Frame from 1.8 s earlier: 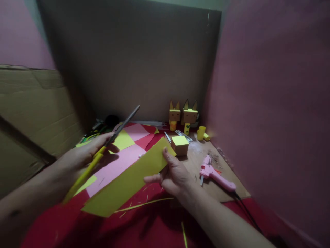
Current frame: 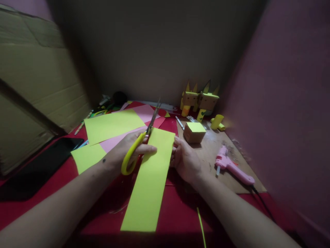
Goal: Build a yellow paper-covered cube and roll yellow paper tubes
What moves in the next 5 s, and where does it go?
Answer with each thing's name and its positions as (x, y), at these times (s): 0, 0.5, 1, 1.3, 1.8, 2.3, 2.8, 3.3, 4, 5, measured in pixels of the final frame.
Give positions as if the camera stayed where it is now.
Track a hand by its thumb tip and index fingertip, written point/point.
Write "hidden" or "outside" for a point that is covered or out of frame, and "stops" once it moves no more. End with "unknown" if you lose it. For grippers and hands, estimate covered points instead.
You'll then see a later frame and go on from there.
scissors with yellow and red handles: (143, 137) (120, 125) (125, 131) (126, 133) (128, 136) stops
folded yellow paper strip: (151, 176) (147, 150) (144, 143) (159, 134) (148, 134) (124, 119) (170, 122) (173, 131) (168, 132) (170, 137)
left hand: (158, 150)/(151, 144) (142, 130)/(133, 130) unknown
right hand: (171, 139)/(167, 147) (157, 157)/(161, 162) (156, 158)/(153, 161) (170, 141)/(167, 145) (166, 143)/(165, 154) (163, 150)/(161, 157) (167, 145)/(172, 152) (187, 130)/(194, 139) (214, 117)/(212, 120) (196, 126)/(187, 127)

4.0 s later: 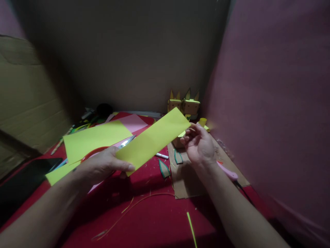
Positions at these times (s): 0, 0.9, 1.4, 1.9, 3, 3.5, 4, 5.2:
scissors with yellow and red handles: (112, 147) (112, 147) (112, 147) (112, 147) hidden hidden (108, 202) (119, 197)
folded yellow paper strip: (153, 141) (155, 145) (155, 142) (155, 143) (171, 128) (171, 129) (168, 132) (167, 132)
left hand: (135, 169)/(135, 163) (139, 155)/(142, 154) (150, 164)/(152, 169) (143, 154)/(149, 157) unknown
right hand: (194, 122)/(192, 125) (176, 132)/(170, 134) (155, 150)/(155, 144) (157, 146)/(157, 141) (172, 127)/(173, 119) (172, 128)/(173, 122) (168, 133)/(171, 124) (168, 134)/(170, 126)

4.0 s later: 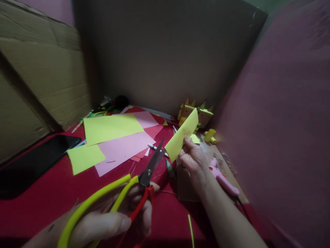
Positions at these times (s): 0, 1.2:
left hand: (128, 226)/(155, 178) (142, 209)/(154, 188)

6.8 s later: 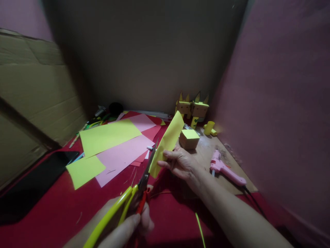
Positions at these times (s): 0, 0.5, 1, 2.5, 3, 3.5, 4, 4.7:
folded yellow paper strip: (167, 143) (168, 142) (167, 143) (164, 146) (164, 144) (162, 146) stops
right hand: (162, 155)/(169, 149) (163, 155)/(168, 147) (162, 154)/(165, 147) (157, 160)/(157, 151) (158, 160)/(158, 147) (158, 161)/(157, 151) (156, 163)/(156, 153) (156, 163)/(157, 155)

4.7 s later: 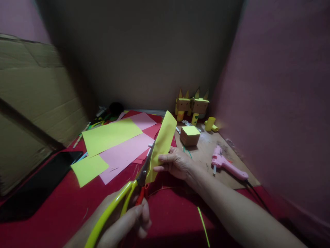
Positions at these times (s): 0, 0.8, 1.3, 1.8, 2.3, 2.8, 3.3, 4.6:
scissors with yellow and red handles: (138, 185) (140, 182) (140, 180) (139, 181) (139, 192) (140, 188) (141, 187) hidden
folded yellow paper strip: (162, 145) (162, 145) (162, 145) (161, 146) (163, 155) (164, 152) (165, 152) (165, 150)
left hand: (145, 201)/(144, 220) (149, 196)/(142, 211) (145, 196)/(144, 205) (151, 194)/(140, 204) (139, 201)/(145, 195) (150, 214)/(144, 213) (151, 201)/(144, 221) unknown
right hand: (157, 160)/(158, 152) (157, 160)/(159, 152) (155, 161)/(155, 152) (155, 162)/(158, 155) (166, 142)/(171, 143) (164, 143)/(166, 141) (164, 143)/(168, 142) (165, 142)/(165, 139)

